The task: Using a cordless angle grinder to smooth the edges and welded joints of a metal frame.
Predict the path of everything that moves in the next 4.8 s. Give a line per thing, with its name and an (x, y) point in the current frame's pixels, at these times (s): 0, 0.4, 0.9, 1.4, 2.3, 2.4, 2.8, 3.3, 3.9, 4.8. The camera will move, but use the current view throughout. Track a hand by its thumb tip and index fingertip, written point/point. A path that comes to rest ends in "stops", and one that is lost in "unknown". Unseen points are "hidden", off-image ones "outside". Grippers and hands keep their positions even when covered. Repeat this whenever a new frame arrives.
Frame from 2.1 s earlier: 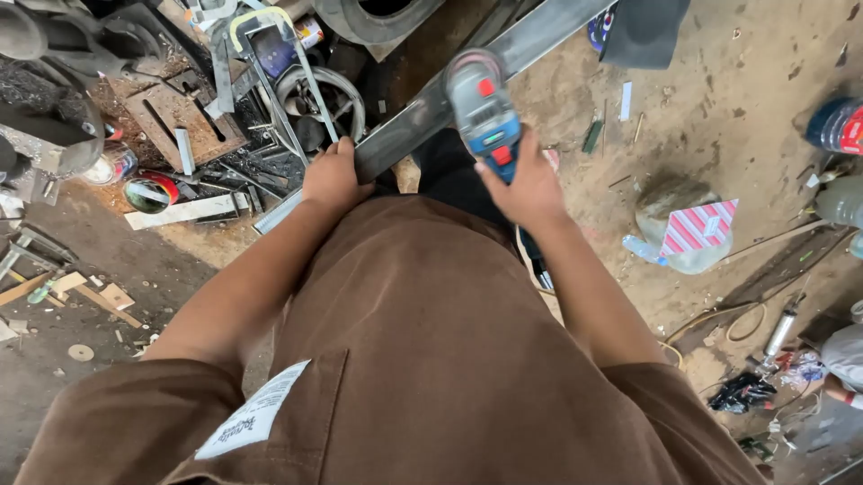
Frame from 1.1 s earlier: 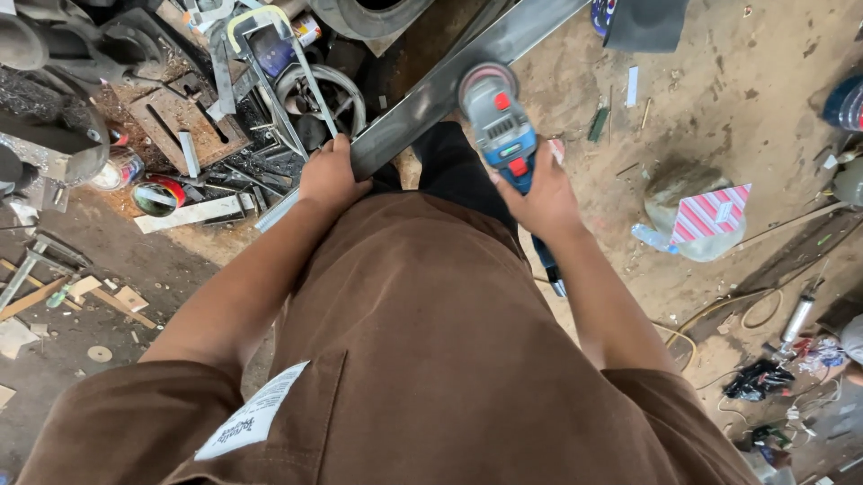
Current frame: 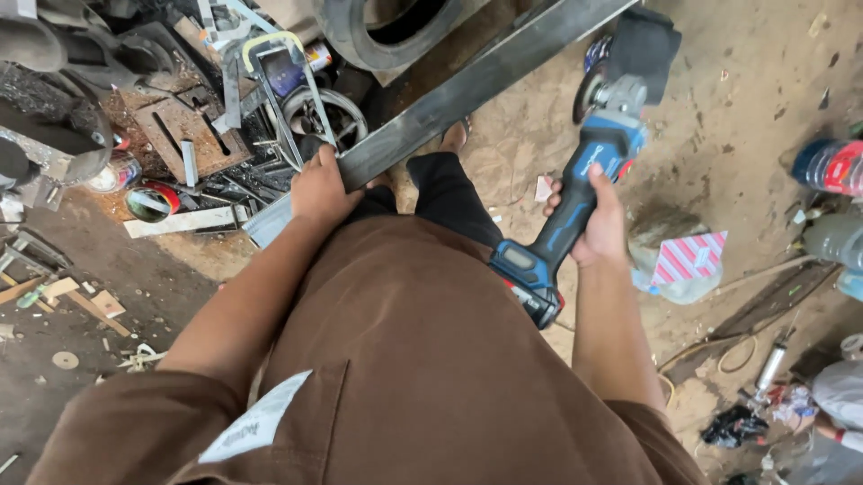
blue cordless angle grinder: (578, 191) (594, 168) (542, 175) (522, 188) (500, 182) (486, 186) (503, 172) (469, 201) (563, 165) (532, 182)
welded metal frame with patterned panel: (499, 65) (498, 56) (525, 15) (526, 13) (516, 10) (518, 8) (523, 22) (527, 26) outside outside
left hand: (360, 194)/(331, 155) (356, 186)/(329, 155) (351, 174)/(323, 143) (351, 174)/(323, 141) (346, 166)/(317, 133) (346, 164)/(316, 130) (356, 177)/(327, 146) (358, 186)/(329, 149) (340, 156)/(307, 120) (283, 78)/(250, 37)
right hand: (594, 167)/(564, 179) (636, 154)/(573, 169) (538, 169)/(544, 137) (516, 167)/(510, 148) (486, 169)/(488, 141) (472, 176)/(475, 142) (490, 161)/(495, 131) (457, 197)/(456, 160) (565, 143)/(558, 136) (532, 155)/(528, 151)

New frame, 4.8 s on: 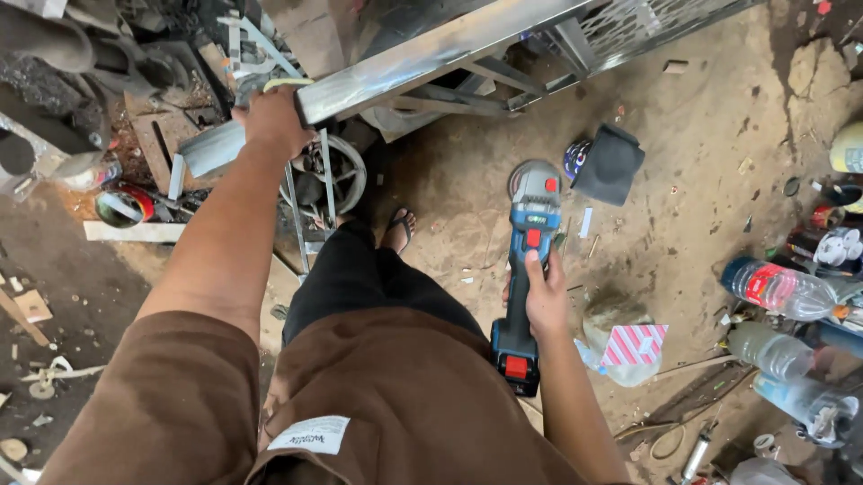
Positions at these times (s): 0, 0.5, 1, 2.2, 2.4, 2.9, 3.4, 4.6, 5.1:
blue cordless angle grinder: (527, 272) (529, 281) (529, 270) (487, 91) (490, 89) (491, 86) (488, 81) (495, 74) (487, 79)
welded metal frame with patterned panel: (533, 47) (526, 26) (542, 18) outside stops
left hand: (314, 134)/(291, 93) (302, 114)/(278, 82) (298, 103)/(273, 65) (538, 148)/(530, 150) (542, 137)/(536, 143) (539, 127)/(527, 141) (532, 138)/(500, 152) (543, 125)/(521, 134) (539, 122)/(514, 137)
right hand: (532, 250)/(526, 244) (532, 257)/(524, 254) (534, 247)/(531, 244) (468, 55)/(473, 38) (474, 54)/(474, 38) (475, 52)/(479, 40) (448, 52)/(474, 43) (462, 46)/(485, 45) (454, 49)/(480, 49)

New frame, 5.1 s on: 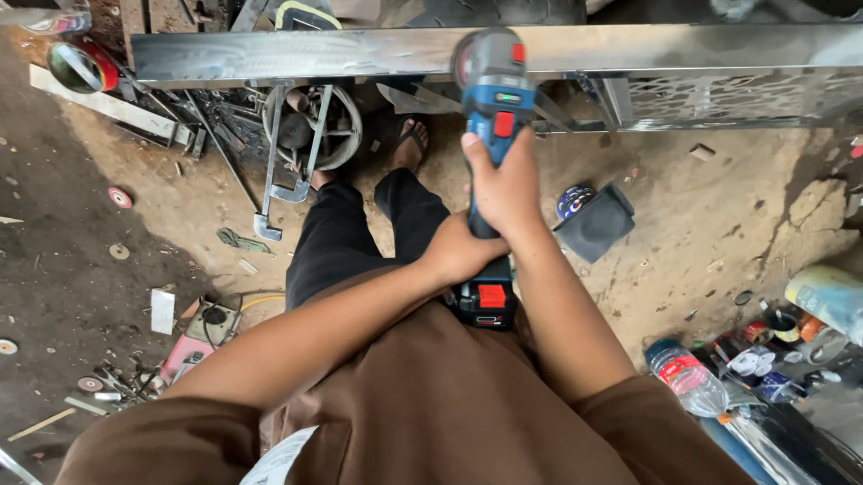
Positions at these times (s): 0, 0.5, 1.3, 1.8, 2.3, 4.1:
blue cordless angle grinder: (491, 172) (433, 172) (383, 177) (395, 177) (337, 178) (276, 184)
left hand: (520, 242)/(495, 232) (486, 237)/(463, 230) (430, 240)/(414, 233) (421, 245)/(412, 235) (367, 245)/(363, 234) (301, 258)/(302, 241)
right hand: (467, 135)/(497, 137) (404, 146)/(438, 138) (350, 150)/(389, 143) (365, 141)/(402, 141) (303, 142)/(351, 138) unknown

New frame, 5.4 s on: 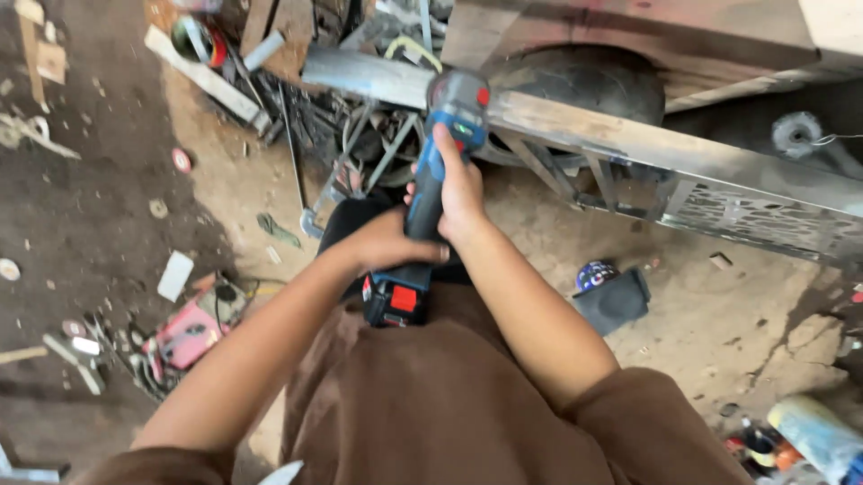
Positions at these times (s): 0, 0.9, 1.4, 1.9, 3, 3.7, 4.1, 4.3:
blue cordless angle grinder: (430, 193) (424, 187) (429, 183) (411, 184) (435, 173) (432, 181) (453, 187) (438, 185)
left hand: (448, 257)/(433, 240) (435, 234)/(417, 224) (441, 233)/(419, 220) (431, 231)/(406, 221) (448, 224)/(430, 217) (445, 231)/(433, 220) (460, 241)/(441, 226) (454, 235)/(431, 218)
right hand: (438, 130)/(431, 160) (432, 126)/(436, 152) (438, 130)/(436, 155) (414, 130)/(417, 154) (444, 121)/(440, 137) (437, 131)/(436, 148) (468, 139)/(463, 159) (446, 133)/(444, 154)

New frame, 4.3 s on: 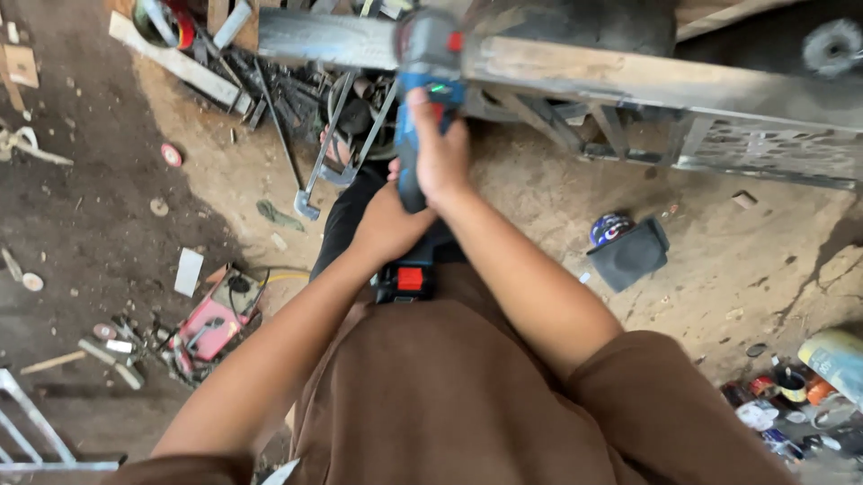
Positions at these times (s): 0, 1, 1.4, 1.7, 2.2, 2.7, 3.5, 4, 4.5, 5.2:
blue cordless angle grinder: (419, 151) (443, 138) (419, 134) (451, 135) (418, 148) (409, 151) (421, 148) (404, 144) (416, 140) (417, 136)
left hand: (443, 204)/(419, 188) (462, 191)/(442, 178) (446, 192)/(428, 187) (468, 190)/(451, 181) (445, 201)/(422, 194) (440, 203)/(415, 197) (447, 198)/(422, 193) (437, 193)/(411, 186) (445, 201)/(414, 176) (449, 196)/(416, 173)
right hand: (417, 90)/(421, 115) (442, 74)/(437, 107) (418, 77)/(413, 100) (454, 71)/(445, 98) (408, 87)/(416, 114) (401, 89)/(408, 114) (416, 84)/(421, 110) (390, 82)/(398, 109) (400, 93)/(435, 104) (411, 88)/(438, 96)

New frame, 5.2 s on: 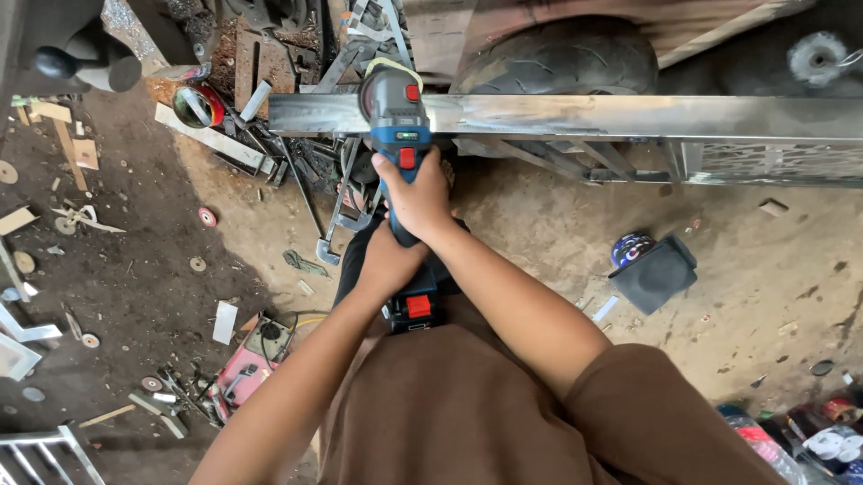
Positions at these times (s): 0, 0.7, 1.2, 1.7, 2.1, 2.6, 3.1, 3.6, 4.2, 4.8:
blue cordless angle grinder: (405, 193) (415, 189) (411, 188) (417, 186) (431, 185) (434, 191) (400, 189) (422, 188) (439, 196) (434, 203)
left hand: (437, 244)/(409, 224) (442, 239)/(408, 219) (441, 232)/(405, 212) (444, 233)/(411, 213) (454, 235)/(423, 211) (458, 241)/(425, 218) (430, 242)/(398, 223) (446, 238)/(413, 216) (457, 249)/(425, 224) (450, 257)/(421, 230)
right hand: (395, 152)/(422, 155) (397, 146)/(426, 152) (388, 144)/(419, 147) (393, 139)/(423, 147) (413, 139)/(444, 147) (416, 150)/(447, 155) (373, 151)/(411, 150) (402, 143)/(431, 150) (425, 150)/(454, 158) (418, 161)/(450, 170)

